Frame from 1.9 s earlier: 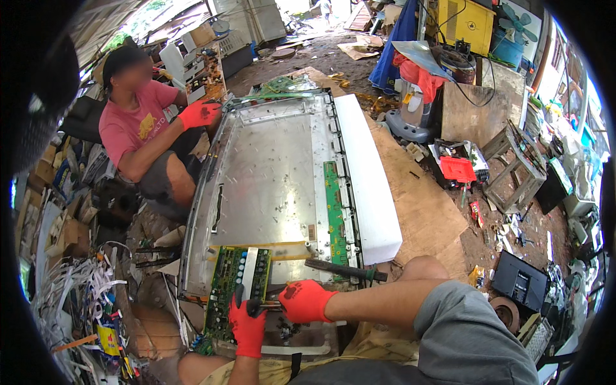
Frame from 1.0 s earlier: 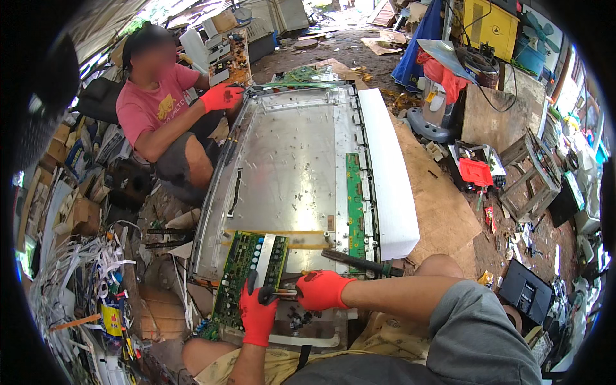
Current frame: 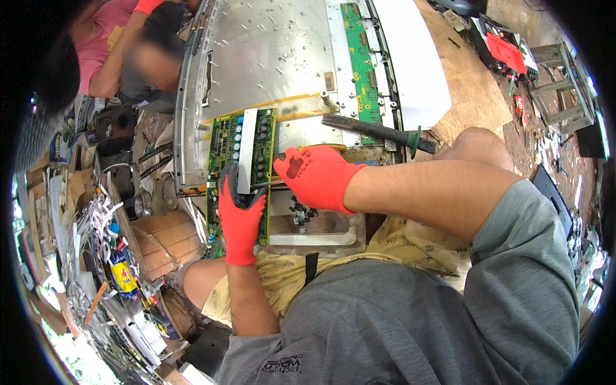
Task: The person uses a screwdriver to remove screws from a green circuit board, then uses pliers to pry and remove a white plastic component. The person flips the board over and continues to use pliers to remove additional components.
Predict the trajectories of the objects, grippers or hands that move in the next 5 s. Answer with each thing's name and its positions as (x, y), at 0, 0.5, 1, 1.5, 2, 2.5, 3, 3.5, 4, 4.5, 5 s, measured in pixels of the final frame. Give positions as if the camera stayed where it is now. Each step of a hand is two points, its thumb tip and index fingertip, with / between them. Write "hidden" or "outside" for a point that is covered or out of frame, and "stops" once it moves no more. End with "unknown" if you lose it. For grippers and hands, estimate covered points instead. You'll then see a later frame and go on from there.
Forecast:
blue-handled screwdriver: (272, 184) (272, 186) (281, 188) (286, 186) (281, 186) (284, 183) (286, 185) (291, 186) (284, 186) (277, 185) (274, 186)
left hand: (262, 196)/(235, 168) (267, 197)/(258, 171) (266, 194)/(260, 181) (273, 193)/(259, 175) (270, 193)/(251, 169) (269, 193)/(260, 180) (269, 195)/(257, 178) (270, 193)/(255, 170) (257, 197)/(248, 169) (250, 197)/(238, 173) (248, 198)/(242, 172)
right hand: (298, 189)/(292, 173) (293, 193)/(292, 182) (296, 192)/(303, 177) (303, 186)/(309, 174) (297, 185)/(302, 174) (303, 188)/(306, 175) (302, 188)/(301, 175) (306, 189)/(309, 174) (300, 190)/(306, 180) (293, 189)/(300, 182) (290, 192)/(296, 184)

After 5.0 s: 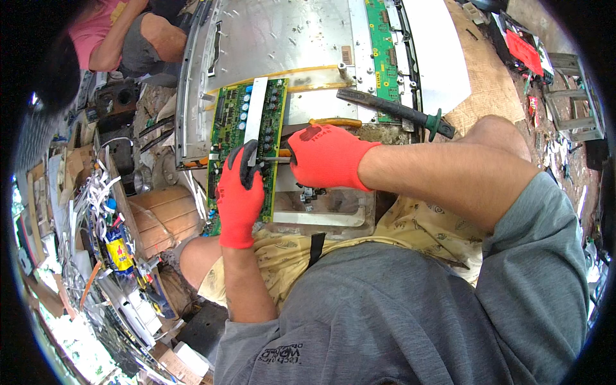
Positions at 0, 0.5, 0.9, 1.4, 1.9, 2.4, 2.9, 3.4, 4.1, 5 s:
green circuit board with white heat sink: (246, 140) (247, 140) (247, 140) (247, 140) (247, 140) (247, 140) (247, 140) (248, 145) (236, 160) (243, 148)
blue-handled screwdriver: (284, 160) (291, 159) (348, 172) (329, 159) (333, 171) (329, 165) (335, 152) (337, 147) (332, 139) (330, 76)
left hand: (254, 172)/(250, 144) (281, 171)/(277, 147) (285, 168)/(284, 155) (298, 172)/(300, 153) (314, 177)/(320, 156) (310, 176)/(312, 152) (284, 168)/(281, 135) (267, 171)/(259, 148) (140, 237)/(130, 233) (252, 179)/(218, 152)
right hand: (300, 167)/(307, 159) (299, 165)/(300, 154) (317, 166)/(339, 156) (351, 171)/(353, 147) (352, 179)/(358, 162) (354, 177)/(362, 168) (366, 161)/(355, 133) (384, 158)/(374, 130) (383, 149)/(367, 112) (362, 89)/(368, 76)

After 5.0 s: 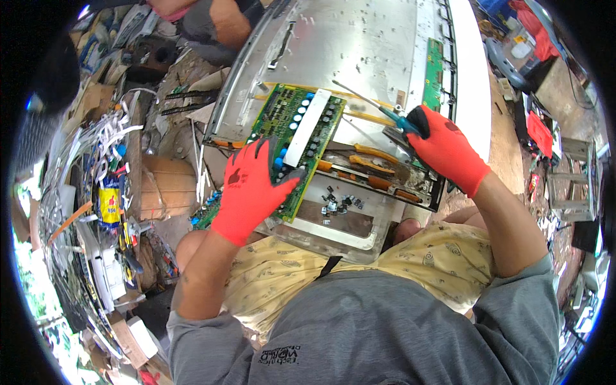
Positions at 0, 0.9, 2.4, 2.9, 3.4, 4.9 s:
green circuit board with white heat sink: (287, 146) (286, 141) (313, 124) (297, 135) (292, 140) (294, 143)
blue-handled screwdriver: (387, 113) (381, 116) (395, 126) (386, 122) (386, 117) (421, 138)
left hand: (286, 178)/(262, 141) (297, 154)/(280, 140) (294, 178)/(286, 150) (281, 168)/(278, 144) (281, 172)/(276, 138) (300, 176)/(296, 134)
right hand: (411, 133)/(416, 124) (390, 139)/(395, 122) (355, 177)/(344, 154) (402, 164)/(402, 134) (402, 149)/(399, 124) (369, 170)/(363, 120)

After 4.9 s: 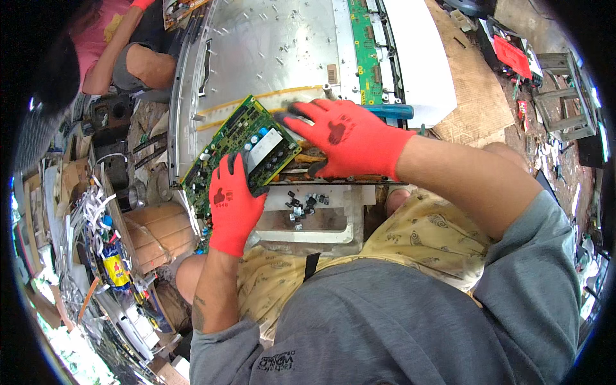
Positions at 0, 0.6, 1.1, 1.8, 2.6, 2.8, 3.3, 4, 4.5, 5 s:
green circuit board with white heat sink: (241, 162) (231, 160) (230, 144) (225, 121) (234, 150) (234, 154) (225, 167) (249, 160) (236, 160) (242, 159)
left hand: (259, 191)/(238, 153) (261, 190)/(244, 155) (260, 209)/(253, 189) (239, 201)/(232, 191) (228, 200)/(190, 165) (226, 195)/(181, 167) (235, 193)/(144, 183) (239, 203)/(222, 158) (235, 199)/(225, 162) (235, 196)/(229, 162)
right hand: (320, 163)/(291, 116) (293, 158)/(271, 136) (281, 115)/(275, 102) (307, 116)/(301, 103) (257, 110)/(241, 132) (270, 108)/(252, 128) (282, 99)/(254, 119) (279, 116)/(266, 130) (333, 168)/(323, 139) (336, 167)/(326, 140)

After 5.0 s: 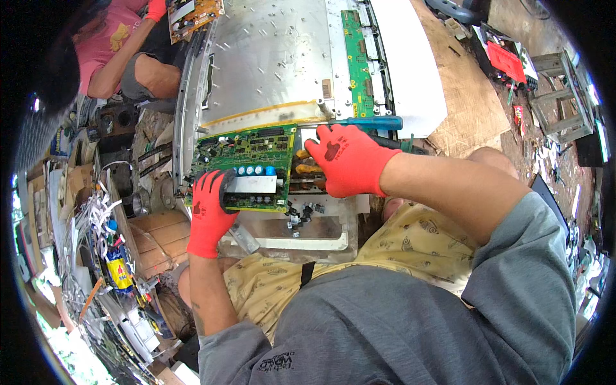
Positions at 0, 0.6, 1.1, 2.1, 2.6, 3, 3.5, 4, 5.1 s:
yellow-handled pliers: (306, 162) (342, 167) (332, 169) (327, 172) (327, 174) (328, 176) (327, 174) (328, 179) (332, 170)
left hand: (236, 204)/(231, 171) (249, 208)/(243, 168) (257, 202)/(251, 169) (257, 201)/(252, 169) (260, 200)/(254, 167) (264, 199)/(256, 164) (258, 197)/(254, 164) (268, 196)/(257, 162) (273, 189)/(260, 155)
right hand: (331, 176)/(322, 151) (368, 181)/(361, 143) (362, 184)/(346, 155) (358, 209)/(338, 188) (355, 209)/(336, 187) (355, 214)/(337, 192) (355, 212)/(334, 189) (361, 214)/(335, 188) (364, 196)/(336, 173)

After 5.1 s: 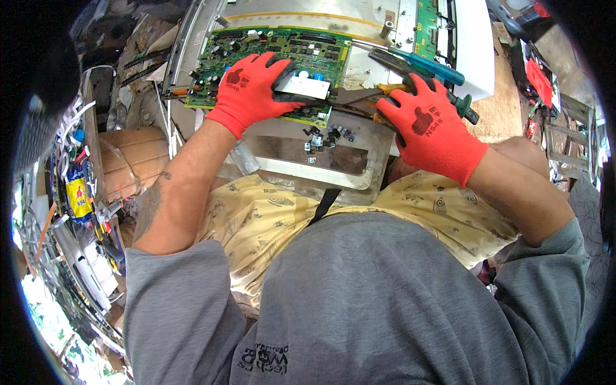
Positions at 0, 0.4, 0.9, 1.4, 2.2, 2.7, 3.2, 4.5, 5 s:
green circuit board with white heat sink: (271, 73) (272, 76) (271, 69) (274, 74) (271, 75) (270, 77) (283, 62) (279, 68) (276, 68)
blue-handled screwdriver: (412, 59) (412, 59) (412, 59) (412, 59) (412, 59) (412, 59) (406, 57) (423, 26) (416, 24)
yellow-handled pliers: (375, 99) (380, 99) (373, 94) (371, 104) (383, 94) (407, 78) (391, 87) stops
left hand: (294, 103)/(290, 61) (298, 100)/(292, 61) (298, 101)/(297, 56) (321, 105)/(307, 76) (253, 116)/(237, 103) (252, 94)/(257, 56) (241, 81)/(241, 44) (226, 56)/(227, 36) (226, 84)/(224, 55)
right hand: (404, 137)/(383, 103) (416, 135)/(386, 98) (409, 137)/(381, 104) (408, 146)/(378, 113) (413, 128)/(388, 95) (437, 108)/(420, 70) (424, 63)/(422, 39) (438, 46)/(442, 27) (420, 71)/(421, 48)

